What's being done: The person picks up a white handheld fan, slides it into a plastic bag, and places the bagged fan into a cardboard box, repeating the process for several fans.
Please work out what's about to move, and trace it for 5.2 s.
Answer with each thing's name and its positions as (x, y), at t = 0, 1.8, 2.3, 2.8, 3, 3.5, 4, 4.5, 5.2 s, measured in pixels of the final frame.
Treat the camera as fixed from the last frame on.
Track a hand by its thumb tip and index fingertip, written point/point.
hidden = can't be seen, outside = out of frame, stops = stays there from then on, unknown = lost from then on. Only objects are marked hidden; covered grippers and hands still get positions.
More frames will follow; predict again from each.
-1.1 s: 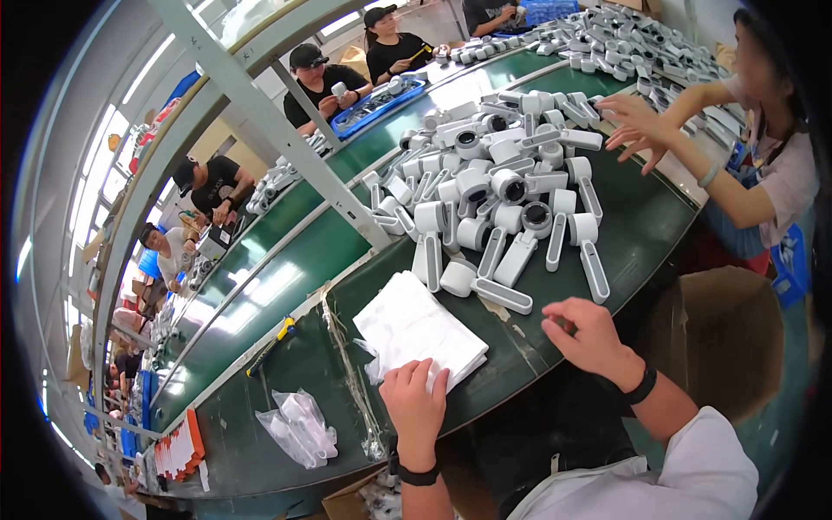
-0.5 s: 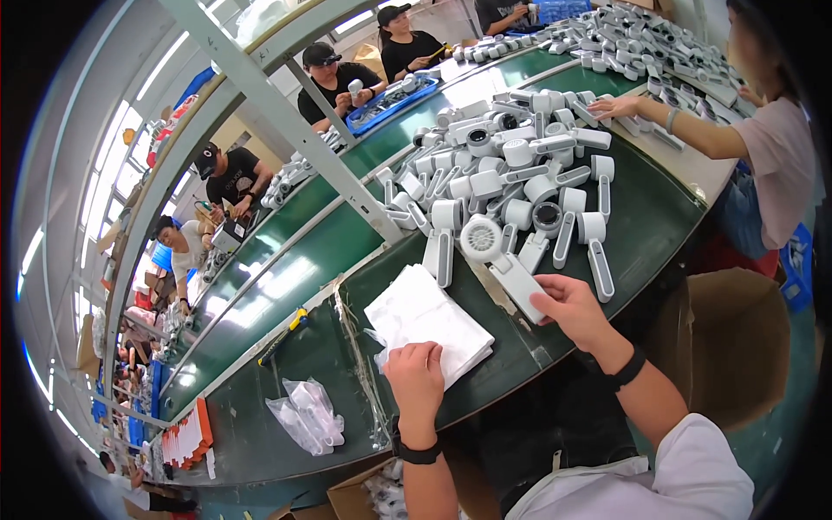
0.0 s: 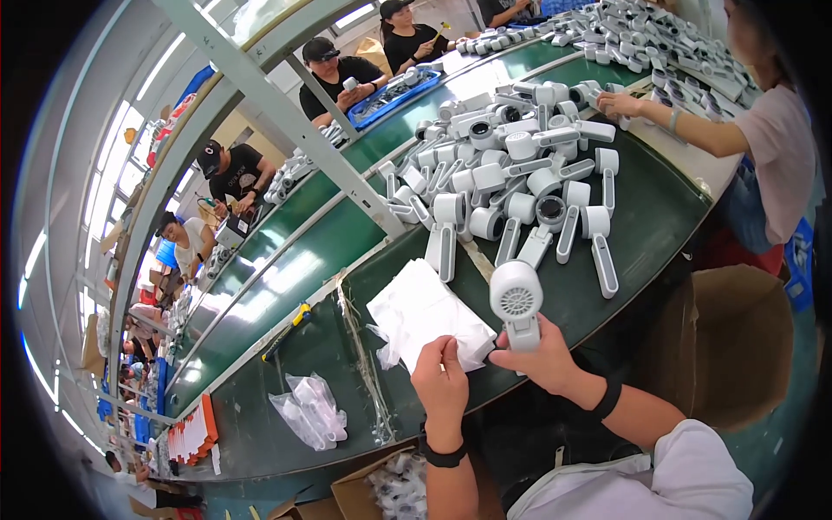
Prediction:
white handheld fan: (519, 307) (503, 366) (492, 346) (486, 341) (481, 343) (483, 335) (436, 370) (318, 441) (289, 422)
clear plastic bag: (435, 325) (446, 342) (480, 343) (485, 339) (480, 342) (482, 337) (435, 370) (324, 441) (289, 422)
left hand: (454, 340)/(449, 340) (459, 366)/(451, 359) (517, 382)/(515, 378) (520, 390)/(486, 372) (499, 387)/(487, 377) (488, 397)/(485, 388) (473, 395)/(464, 365) (365, 456)/(337, 448) (305, 449)/(284, 449)
right hand: (496, 360)/(502, 324) (525, 380)/(509, 343) (514, 369)/(515, 319) (497, 361)/(493, 334) (492, 363)/(484, 341) (497, 340)/(487, 334) (478, 368)/(476, 348) (491, 403)/(489, 390) (508, 375)/(508, 368)

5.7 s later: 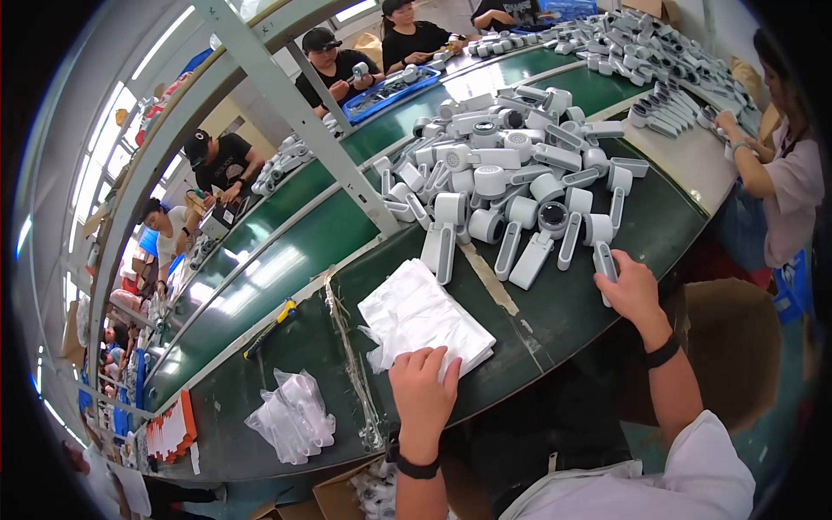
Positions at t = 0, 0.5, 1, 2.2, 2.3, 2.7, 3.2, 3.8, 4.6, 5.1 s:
white handheld fan: (602, 250) (604, 280) (515, 306) (546, 378) (537, 381) (520, 372) (516, 356) (507, 342) (344, 439) (256, 452)
clear plastic bag: hidden (428, 323) (443, 331) (465, 338) (467, 338) (460, 344) (480, 348) (512, 345) (356, 440) (255, 452)
left hand: (453, 363)/(443, 351) (439, 349)/(436, 347) (469, 354)/(469, 351) (483, 362)/(475, 354) (482, 361)/(476, 354) (468, 372)/(463, 366) (486, 378)/(485, 374) (532, 421)/(532, 411) (397, 464)/(375, 444) (283, 469)/(267, 469)
right hand: (603, 275)/(617, 251) (613, 319)/(600, 287) (492, 352)/(504, 323) (564, 393)/(545, 344) (558, 390)/(537, 335) (537, 381)/(514, 339) (531, 371)/(521, 325) (515, 359)/(516, 317) (467, 430)/(463, 421) (488, 388)/(487, 382)

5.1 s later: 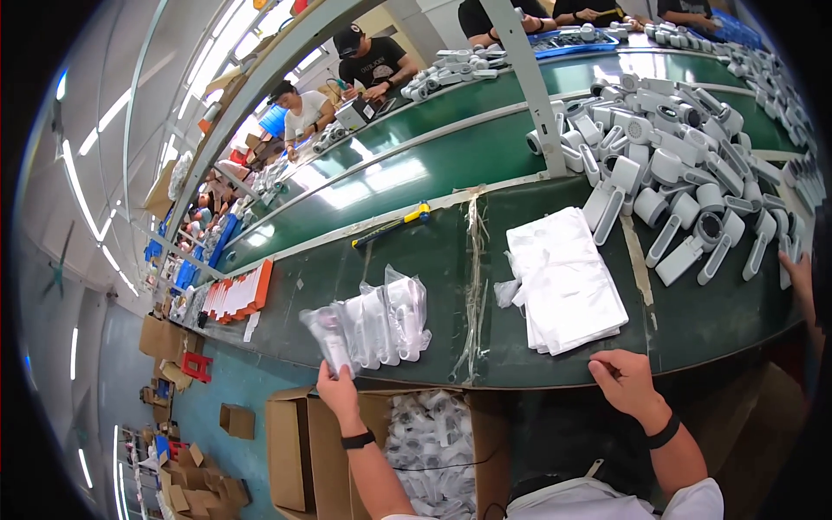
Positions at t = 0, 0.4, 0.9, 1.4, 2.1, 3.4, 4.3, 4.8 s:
white handheld fan: (722, 247) (722, 247) (722, 247) (733, 272) (647, 293) (630, 339) (595, 353) (384, 387)
clear plastic bag: hidden hidden hidden (568, 277) (582, 300) (600, 313) (597, 347) (396, 385)
left hand: (343, 366)/(326, 360) (335, 361)/(321, 361) (519, 349)/(512, 334) (569, 318)/(565, 312) (591, 329)/(588, 326) (607, 344)/(606, 342) (594, 386)/(599, 357) (413, 409)/(405, 390)
right hand: (593, 366)/(594, 360) (592, 368)/(593, 362) (710, 269)/(717, 282) (732, 298)/(723, 300) (621, 336)/(636, 314) (638, 367)/(636, 331) (602, 385)/(615, 352) (566, 405)/(570, 387)

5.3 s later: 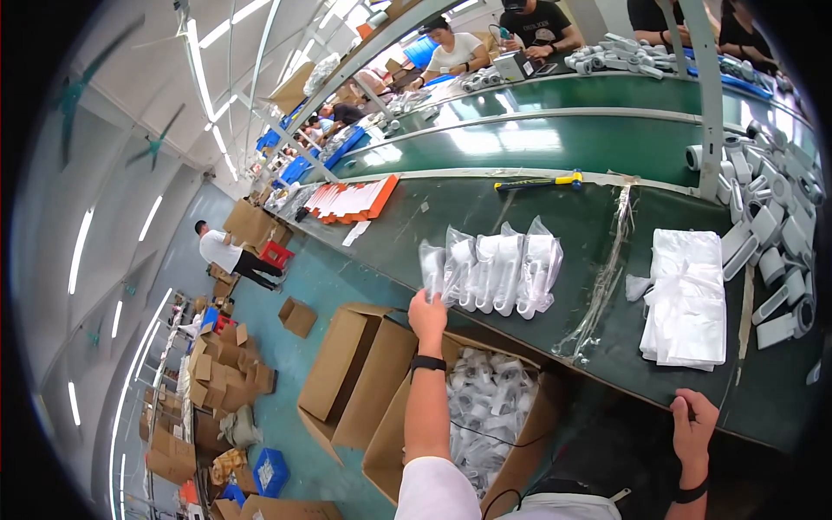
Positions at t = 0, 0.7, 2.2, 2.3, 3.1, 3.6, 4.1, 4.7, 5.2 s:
white handheld fan: (484, 272) (502, 264) (490, 258) (489, 258) (486, 261) (491, 258) (491, 257) (498, 258) (501, 257)
white handheld fan: (458, 266) (472, 260) (469, 258) (468, 258) (464, 262) (466, 259) (466, 259) (472, 259) (475, 258)
white handheld fan: (432, 270) (446, 267) (446, 264) (445, 264) (442, 267) (446, 266) (446, 265) (452, 263) (454, 260)
clear plastic bag: (484, 272) (502, 264) (490, 258) (489, 258) (486, 261) (491, 258) (491, 257) (498, 258) (501, 257)
clear plastic bag: (458, 266) (472, 260) (469, 258) (468, 258) (464, 262) (466, 259) (466, 259) (472, 259) (475, 258)
clear plastic bag: (432, 270) (445, 267) (445, 264) (444, 265) (441, 267) (446, 266) (446, 264) (452, 263) (454, 260)
bunch of bagged white fans: (525, 269) (535, 267) (527, 259) (527, 259) (524, 260) (528, 258) (531, 256) (536, 258) (540, 257)
left hand: (439, 292)/(427, 287) (533, 299)/(496, 262) (512, 294)/(488, 268) (511, 293)/(486, 267) (512, 295)/(482, 272) (515, 294)/(493, 268) (519, 291)/(492, 270) (519, 290)/(494, 275) (522, 291)/(498, 273)

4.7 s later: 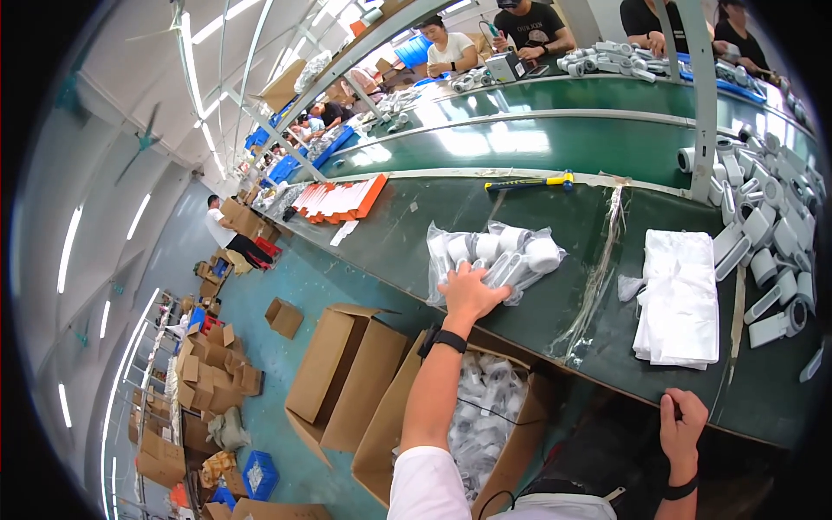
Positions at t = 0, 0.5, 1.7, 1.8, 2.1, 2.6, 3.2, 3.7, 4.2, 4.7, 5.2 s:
white handheld fan: (486, 259) (490, 258) (489, 256) (489, 256) (490, 257) (490, 257) (485, 253) (407, 310) (433, 381) (438, 368) hidden
white handheld fan: (460, 260) (463, 259) (463, 258) (463, 258) (464, 257) (462, 258) (454, 248) (385, 321) (423, 388) (431, 379) hidden
white handheld fan: (439, 264) (441, 261) (442, 259) (442, 259) (443, 255) (443, 255) (435, 250) (361, 325) (412, 399) (425, 391) hidden
clear plastic bag: (486, 259) (490, 258) (489, 256) (489, 256) (490, 257) (490, 257) (485, 253) (407, 310) (433, 381) (438, 368) hidden
clear plastic bag: (460, 260) (463, 259) (463, 258) (463, 258) (464, 257) (462, 258) (454, 248) (385, 321) (423, 388) (431, 379) hidden
clear plastic bag: (439, 264) (441, 261) (442, 259) (442, 259) (443, 255) (443, 255) (435, 250) (361, 325) (412, 399) (425, 391) hidden
bunch of bagged white fans: (525, 259) (529, 258) (528, 256) (529, 257) (527, 259) (526, 261) (525, 262) (437, 320) (447, 379) (451, 367) hidden
left hand: (507, 291)/(482, 276) (511, 292)/(487, 274) (510, 290)/(489, 269) (510, 291)/(489, 269) (510, 292)/(487, 271) (508, 294)/(486, 275) (496, 295)/(479, 271) (428, 360)/(397, 351) (445, 400)/(425, 405) (448, 376)/(436, 389) (430, 374)/(426, 372)

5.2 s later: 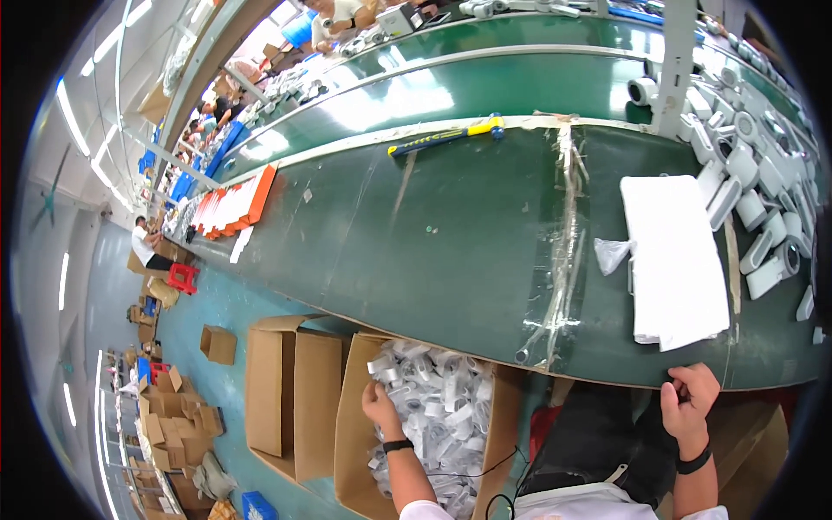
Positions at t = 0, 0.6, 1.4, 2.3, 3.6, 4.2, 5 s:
white handheld fan: (807, 296) (807, 296) (817, 293) (747, 321) (721, 396) (710, 355) (714, 335)
clear plastic bag: hidden (669, 259) (669, 259) (675, 255) (694, 287) (695, 277) (701, 330)
left hand: (377, 382)/(373, 380) (539, 293)/(535, 274) (555, 288)/(552, 278) (679, 295)/(676, 289) (705, 312)/(701, 307) (695, 319)/(695, 316) (691, 377)/(686, 335)
right hand: (668, 384)/(674, 374) (738, 367)/(741, 356) (812, 312)/(806, 308) (726, 346)/(730, 331) (724, 417)/(736, 346) (714, 375)/(708, 323) (715, 358)/(716, 332)

